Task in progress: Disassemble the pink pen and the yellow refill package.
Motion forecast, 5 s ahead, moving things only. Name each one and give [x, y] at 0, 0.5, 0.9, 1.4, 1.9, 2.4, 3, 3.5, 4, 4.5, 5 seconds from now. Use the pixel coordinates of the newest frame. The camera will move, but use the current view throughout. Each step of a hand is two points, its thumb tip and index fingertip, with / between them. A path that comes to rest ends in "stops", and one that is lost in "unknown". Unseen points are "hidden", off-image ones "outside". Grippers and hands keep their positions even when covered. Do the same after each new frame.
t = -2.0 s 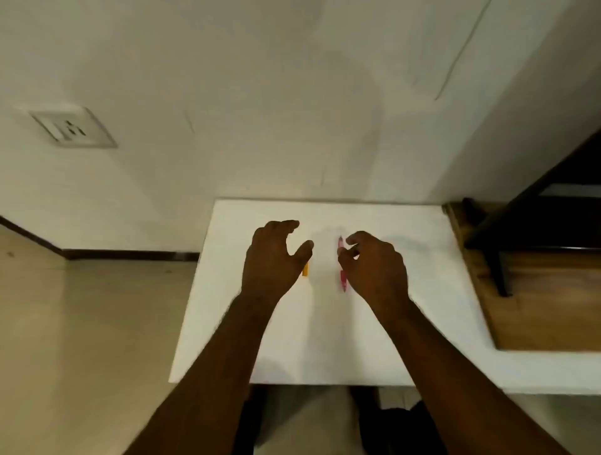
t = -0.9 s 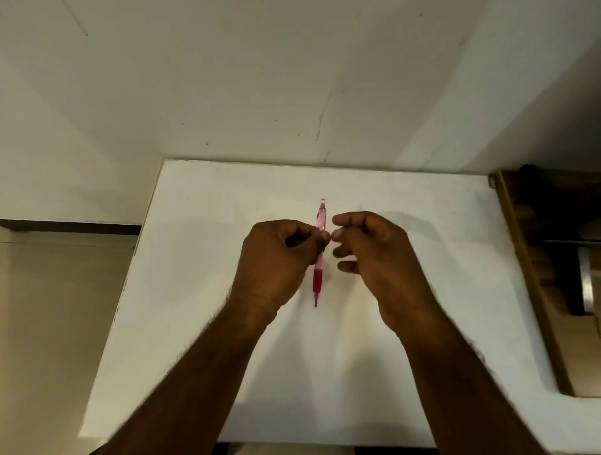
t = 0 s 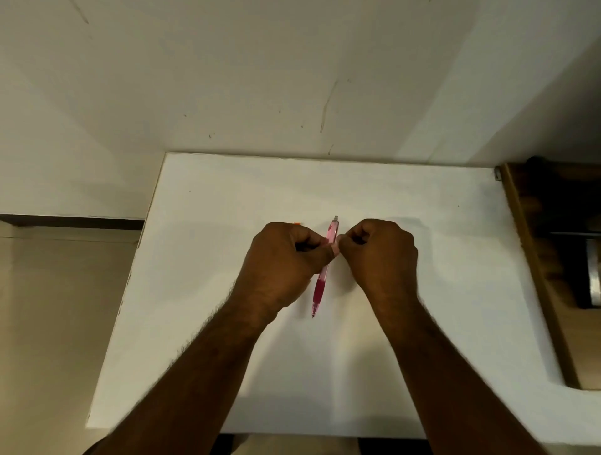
yellow lead refill case: hidden hidden hidden hidden hidden [294, 242] [310, 244] [288, 239] [286, 240] [285, 238] [289, 233]
small orange case cap: [298, 223] [298, 223] [298, 223] [298, 223] [298, 223] [298, 228] [331, 228] [313, 247] [295, 265] stops
tiny gray pencil eraser: [336, 219] [336, 221] [344, 226] [355, 231] [365, 237] stops
left hand: [339, 242]/[332, 256] [334, 244]/[329, 255] [340, 245]/[332, 256] [341, 252]/[332, 262] [337, 246]/[336, 257] [304, 239]/[284, 236] [318, 248]/[311, 244] [299, 241]/[288, 239] [302, 244]/[295, 235] [302, 242]/[302, 228] [299, 236]/[301, 225]
right hand: [344, 232]/[347, 239] [341, 213]/[335, 224] [343, 216]/[338, 222] [361, 227]/[372, 245] [326, 278]/[339, 269] [318, 273]/[339, 273] [334, 223]/[336, 220] [297, 254]/[297, 256] [315, 226]/[308, 219] [317, 231]/[310, 224] [331, 215]/[328, 203]

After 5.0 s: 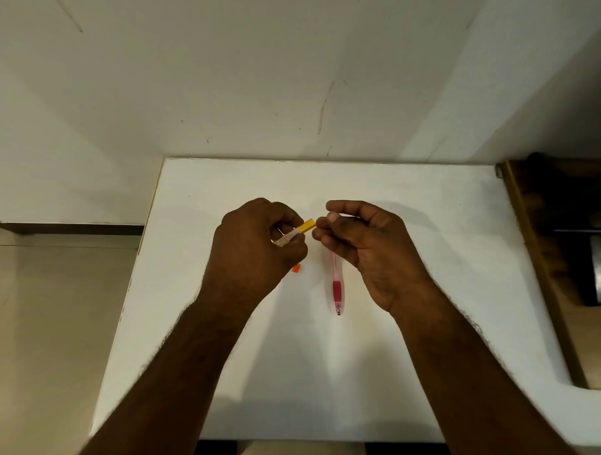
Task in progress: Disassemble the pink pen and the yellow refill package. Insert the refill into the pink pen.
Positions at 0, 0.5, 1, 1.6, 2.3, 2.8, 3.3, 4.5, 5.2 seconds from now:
pink mechanical pencil: [336, 272] [336, 272] [336, 272] [338, 265] [323, 238] [325, 239] [324, 238] [316, 229] [318, 230]
yellow lead refill case: [289, 236] [293, 235] [289, 242] [310, 240] stops
tiny gray pencil eraser: [367, 239] [367, 239] [367, 239] [367, 239] [367, 239] [367, 239] [367, 239] hidden [353, 199]
thin black pencil lead: hidden [331, 215] [349, 206] [350, 204] [375, 194] [376, 196] [374, 197] hidden hidden
left hand: [299, 240]/[301, 228] [300, 234]/[303, 228] [294, 237]/[292, 226] [349, 261]/[327, 266] [325, 241]/[314, 243] [325, 241]/[314, 242] [324, 241]/[314, 241] [320, 231]/[317, 226] [321, 233]/[316, 229]
right hand: [331, 217]/[328, 206] [354, 204]/[360, 191] [375, 197]/[385, 186] [377, 194]/[389, 183] [406, 184]/[424, 172] [408, 186]/[424, 174] [401, 186]/[418, 174] [372, 237]/[366, 234] [361, 200]/[358, 194]

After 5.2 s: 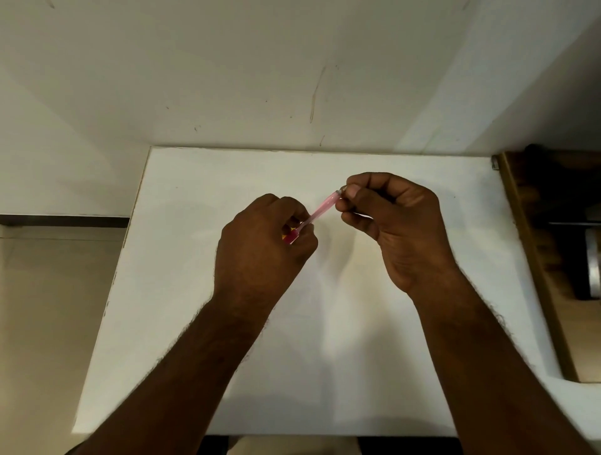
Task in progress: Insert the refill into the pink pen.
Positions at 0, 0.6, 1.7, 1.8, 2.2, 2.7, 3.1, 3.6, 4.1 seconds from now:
pink mechanical pencil: [306, 222] [296, 223] [283, 211] [281, 213] [287, 214] [299, 218] [295, 220] [294, 224] [317, 218]
translucent pink pencil cap: [341, 236] [341, 236] [341, 236] [340, 231] [338, 212] [336, 186] [335, 186] [331, 194] [332, 175]
tiny gray pencil eraser: [343, 190] [336, 193] [318, 177] [319, 178] [322, 182] [330, 191] hidden hidden hidden
left hand: [310, 226]/[306, 221] [304, 226]/[300, 223] [290, 218]/[288, 213] [290, 219]/[288, 213] [292, 222]/[292, 219] [295, 226]/[295, 221] [294, 226]/[295, 222] [294, 228]/[294, 228] [314, 229]/[319, 232]
right hand: [353, 191]/[349, 184] [345, 195]/[341, 189] [309, 227]/[310, 203] [304, 226]/[307, 205] [323, 227]/[325, 222] [346, 188]/[345, 177] [343, 189]/[343, 179] [337, 194]/[335, 185] [328, 199]/[337, 167]

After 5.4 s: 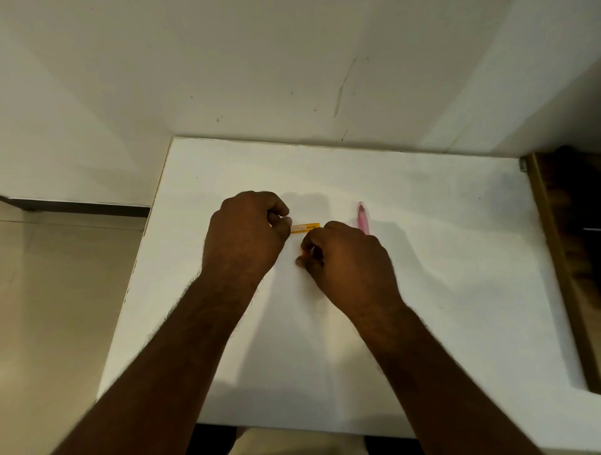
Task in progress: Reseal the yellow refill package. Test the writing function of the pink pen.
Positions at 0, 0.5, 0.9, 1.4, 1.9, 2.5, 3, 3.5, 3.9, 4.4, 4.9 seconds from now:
pink mechanical pencil: [363, 228] [363, 228] [363, 228] [363, 228] [363, 228] [371, 248] [385, 198] [390, 204] stops
yellow lead refill case: [298, 229] [297, 228] [317, 215] [321, 212] [321, 219] [310, 234] hidden hidden hidden [310, 226] [310, 226]
small orange case cap: [303, 254] [330, 225] [355, 198] [347, 196] [341, 204] [316, 219] stops
translucent pink pencil cap: [361, 205] hidden hidden hidden hidden [364, 205] [417, 160] [426, 170] [431, 162] [426, 169] [430, 167]
left hand: [286, 214]/[285, 211] [301, 231]/[295, 214] [319, 220]/[317, 214] [323, 218]/[319, 212] [322, 225]/[319, 219] [314, 238]/[302, 237] [329, 206]/[316, 185] [330, 206]/[318, 185] [330, 208]/[319, 187] stops
right hand: [297, 247]/[304, 243] [340, 215]/[344, 211] [358, 198]/[361, 190] [352, 199]/[355, 190] [352, 206]/[346, 197] [364, 223]/[370, 219] [396, 177]/[382, 178] [425, 167]/[399, 199] [428, 158]/[398, 192] [423, 158]/[399, 195] [427, 159]/[399, 198]

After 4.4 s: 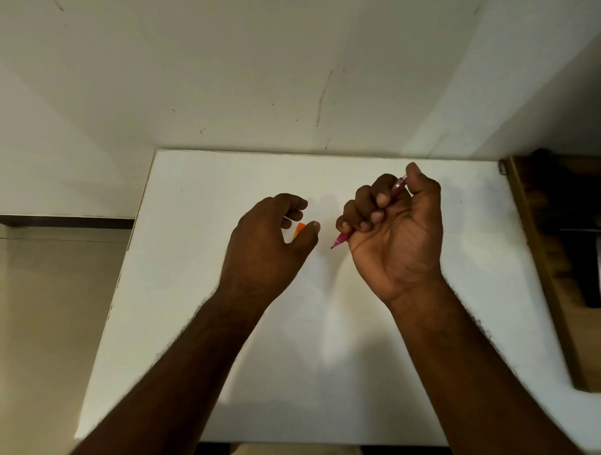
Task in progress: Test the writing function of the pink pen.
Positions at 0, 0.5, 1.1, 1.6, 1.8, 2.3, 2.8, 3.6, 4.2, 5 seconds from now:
translucent pink pencil cap: [405, 179] [408, 177] [411, 180] [418, 178] [417, 181] [422, 181] [413, 178] [428, 178] [428, 189] [431, 190]
left hand: [316, 221]/[304, 201] [316, 222]/[304, 203] [315, 225]/[304, 207] [316, 227]/[305, 208] [316, 227]/[305, 208] [316, 227]/[305, 208] [316, 228]/[306, 209] [309, 222]/[302, 210] [317, 240]/[302, 210] [322, 240]/[306, 213]
right hand: [401, 168]/[379, 206] [405, 169]/[380, 208] [409, 171]/[383, 210] [415, 171]/[385, 208] [415, 172]/[389, 207] [420, 173]/[390, 205] [411, 169]/[379, 202] [423, 173]/[390, 199] [425, 181]/[401, 205] [427, 182]/[406, 208]

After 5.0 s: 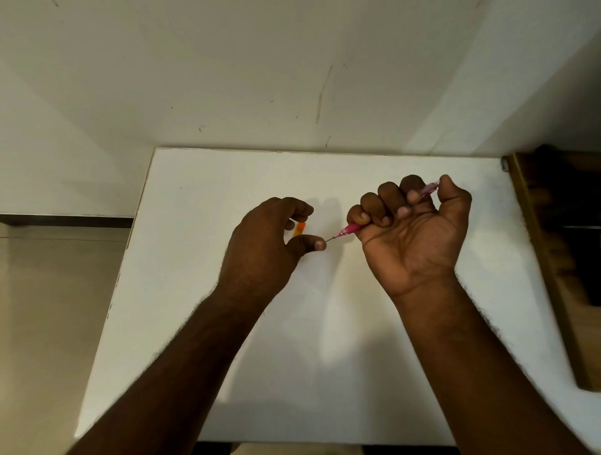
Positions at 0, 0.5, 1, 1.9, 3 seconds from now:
pink mechanical pencil: [387, 210] [386, 208] [389, 204] [390, 207] [339, 246]
yellow lead refill case: [297, 234] [297, 234] [297, 234] [297, 236] [299, 257]
translucent pink pencil cap: [436, 185] [436, 181] [438, 176] [437, 180] [336, 204]
left hand: [325, 237]/[308, 209] [328, 236]/[311, 209] [303, 231]/[303, 214] [290, 236]/[303, 225] [300, 238]/[302, 226]
right hand: [432, 177]/[410, 204] [433, 175]/[406, 202] [433, 182]/[405, 187] [436, 176]/[410, 196] [329, 224]/[343, 222]

